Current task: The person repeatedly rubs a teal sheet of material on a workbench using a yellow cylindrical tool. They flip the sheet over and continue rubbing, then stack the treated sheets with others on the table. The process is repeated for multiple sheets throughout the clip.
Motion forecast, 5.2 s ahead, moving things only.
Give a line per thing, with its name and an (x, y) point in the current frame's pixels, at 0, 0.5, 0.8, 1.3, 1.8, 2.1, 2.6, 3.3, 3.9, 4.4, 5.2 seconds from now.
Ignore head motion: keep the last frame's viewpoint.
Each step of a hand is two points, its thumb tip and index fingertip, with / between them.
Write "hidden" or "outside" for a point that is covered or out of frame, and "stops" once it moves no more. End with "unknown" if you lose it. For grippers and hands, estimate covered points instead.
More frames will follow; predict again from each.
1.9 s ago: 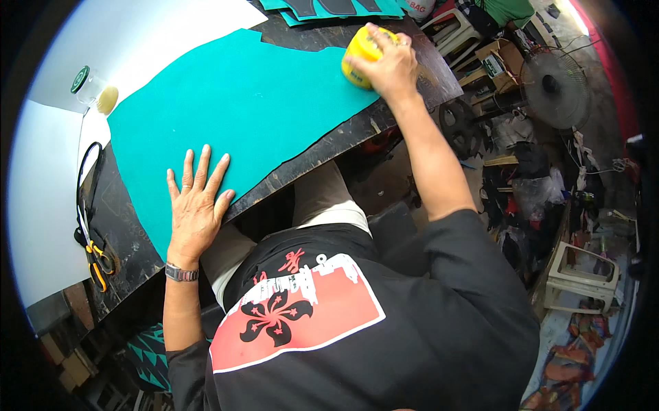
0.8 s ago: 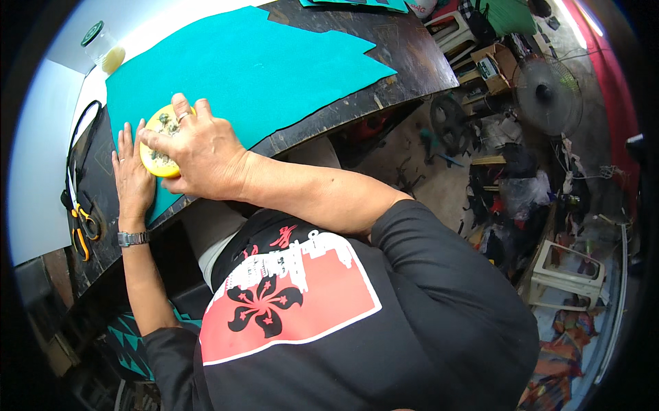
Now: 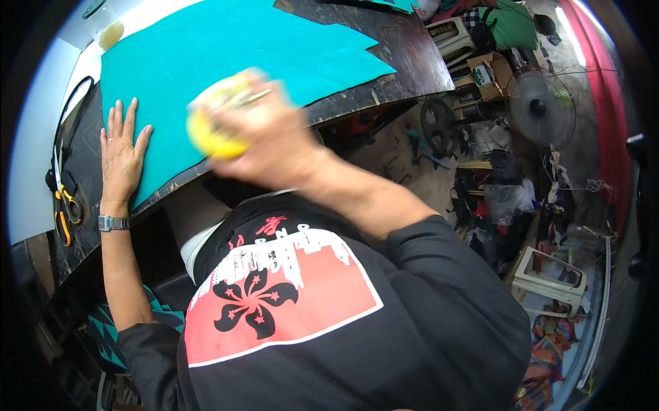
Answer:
yellow cylindrical jar: (224, 115) (205, 66) (294, 35) (151, 70) (333, 14) (131, 68) (192, 23) outside (146, 26) (213, 7) (116, 171)
jagged teal sheet with black patches: (211, 64) (227, 89) (227, 83) (227, 73) (221, 81) (227, 69) (209, 83) (205, 82) (194, 87) (185, 85) (195, 78)
right hand: (233, 152)/(223, 104) (197, 102)/(201, 56) (280, 46)/(292, 11) (148, 99)/(143, 53) (301, 16)/outside (131, 99)/(128, 51) (166, 36)/outside (204, 1)/outside (132, 38)/(139, 4) (185, 14)/outside (137, 192)/(91, 175)

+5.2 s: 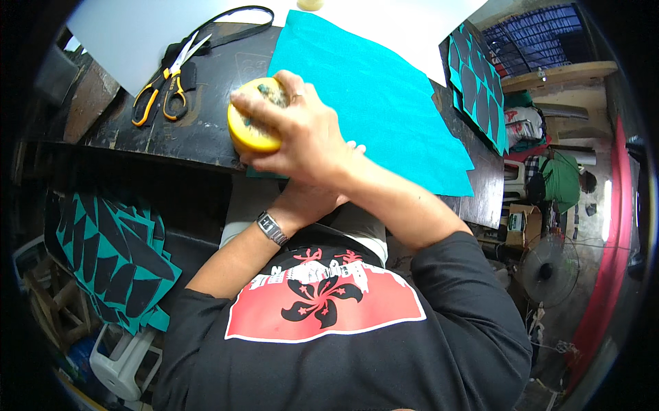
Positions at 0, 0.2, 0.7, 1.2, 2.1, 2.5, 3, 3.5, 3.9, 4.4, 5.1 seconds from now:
yellow cylindrical jar: (259, 118) (311, 49) (314, 31) (229, 122) (298, 95) (475, 160) (334, 42) (355, 154) (405, 60) (470, 153) (477, 163)
jagged teal sheet with black patches: (360, 108) (341, 113) (343, 124) (367, 118) (361, 121) (355, 120) (359, 113) (362, 106) (360, 122) (366, 119) (369, 126)
left hand: (354, 193)/(366, 155) (354, 199)/(366, 166) (256, 58)/(269, 43) (269, 75)/(273, 41) (276, 71)/(280, 42) (283, 68)/(285, 44) unknown
right hand: (257, 150)/(238, 97) (292, 59)/(308, 20) (288, 50)/(304, 14) (220, 165)/(210, 110) (287, 126)/(301, 78) (463, 144)/(490, 139) (317, 43)/(339, 12) (333, 176)/(348, 122) (388, 50)/(414, 35) (457, 141)/(484, 134) (467, 155)/(492, 145)

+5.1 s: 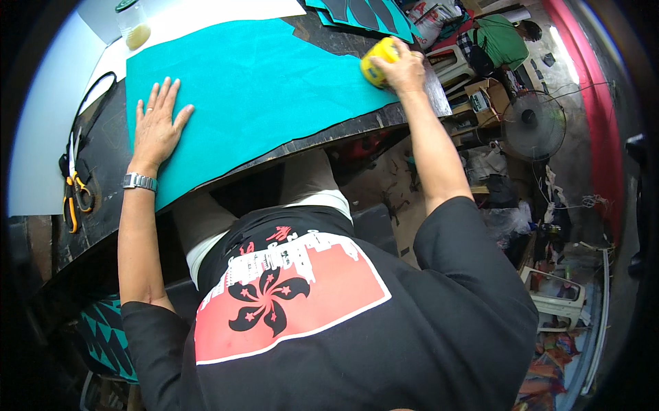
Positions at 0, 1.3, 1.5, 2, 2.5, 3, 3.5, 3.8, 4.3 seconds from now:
yellow cylindrical jar: (383, 63) (408, 69) stops
jagged teal sheet with black patches: (247, 98) (307, 71) (298, 71) (331, 28) outside outside outside outside (357, 0)
left hand: (191, 113)/(177, 84) (196, 172)/(191, 149) (196, 170)/(190, 150) (202, 154)/(202, 140) (207, 158)/(205, 145) (208, 164)/(205, 150) (209, 163)/(205, 150) (207, 157)/(203, 145) (147, 229)/(142, 223)
right hand: (368, 61)/(391, 37) (348, 69)/(352, 58) (351, 74)/(355, 61) (418, 54)/(425, 34) outside (330, 15)/outside (322, 6)/outside (318, 11)/outside (297, 81)/(294, 57)

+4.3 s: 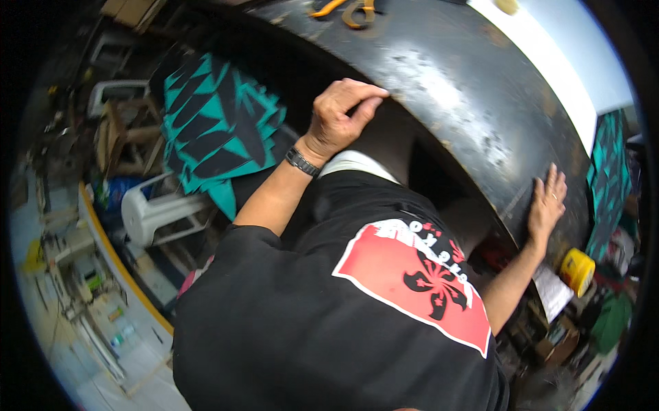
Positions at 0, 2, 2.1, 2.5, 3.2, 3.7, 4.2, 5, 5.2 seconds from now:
yellow cylindrical jar: (577, 271) (577, 271) (577, 271) (577, 271) (577, 271) (577, 271) (577, 271) (558, 263) (554, 242)
notched teal sheet with black patches: (214, 123) (558, 144) (552, 139) (517, 130) (487, 122) (489, 122) (525, 140) (524, 144) (532, 137)
right hand: (538, 180)/(553, 166) (583, 206)/(606, 180) (609, 200)/(626, 188) (553, 151)/(569, 146) (537, 177)/(553, 160) (534, 172)/(552, 154) (552, 175)/(574, 169) (545, 259)/(578, 254) (532, 235)/(567, 224)

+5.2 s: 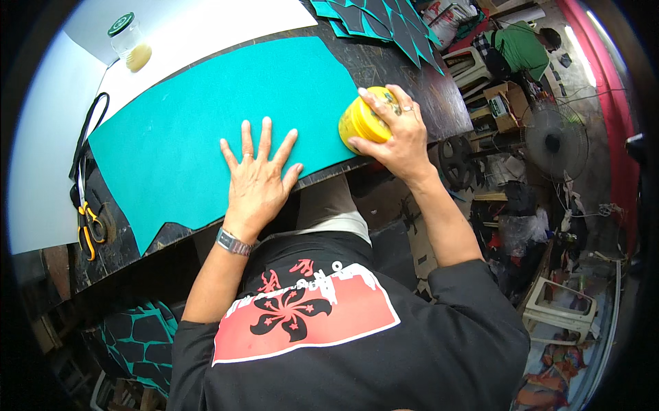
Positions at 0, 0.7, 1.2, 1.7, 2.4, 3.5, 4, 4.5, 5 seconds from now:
yellow cylindrical jar: (370, 120) (383, 120) (303, 25) (308, 110) (275, 159) (208, 69) (209, 219) (177, 91) (172, 79)
notched teal sheet with black patches: (227, 128) (231, 130) (235, 127) (220, 133) (227, 132) (219, 143) (216, 134) (204, 139) (202, 140)
left hand: (299, 167)/(294, 131) (297, 165)/(290, 130) (295, 165)/(284, 127) (284, 158)/(268, 125) (186, 168)/(158, 138) (178, 164)/(158, 136) (154, 182)/(130, 156) (149, 175)/(130, 153) (151, 176)/(132, 153)
right hand: (354, 140)/(361, 91) (372, 138)/(380, 90) (282, 30)/(285, 13) (299, 136)/(287, 93) (276, 196)/(247, 156) (195, 88)/(186, 54) (222, 231)/(167, 217) (170, 110)/(157, 70) (157, 100)/(155, 67)

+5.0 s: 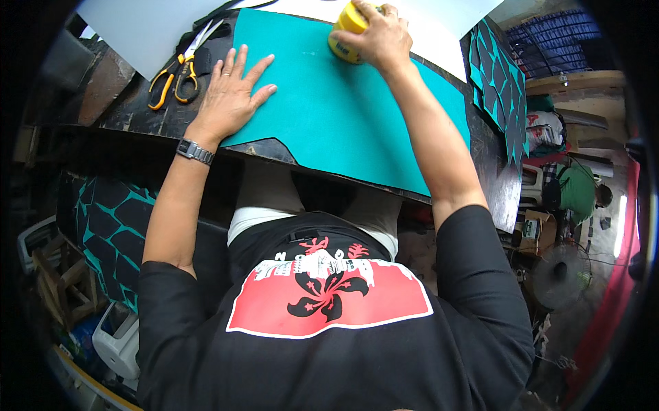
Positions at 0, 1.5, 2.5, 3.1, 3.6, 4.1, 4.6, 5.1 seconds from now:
yellow cylindrical jar: (353, 33) (328, 114) (465, 133) (236, 51) (469, 132) (273, 84) (261, 13) (471, 100)
notched teal sheet with black patches: (340, 98) (363, 92) (357, 103) (374, 100) (364, 104) (367, 111) (355, 114) (360, 116)
left hand: (270, 88)/(269, 55) (266, 78)/(265, 45) (284, 92)/(293, 73) (362, 191)/(378, 150) (348, 191)/(386, 150) (365, 188)/(388, 154) (360, 194)/(383, 161) (355, 193)/(388, 161)
right hand: (328, 37)/(343, 11) (322, 145)/(310, 93) (451, 127)/(478, 103) (232, 86)/(221, 39) (456, 126)/(483, 105) (272, 119)/(256, 65) (241, 26)/outside (455, 90)/(481, 75)

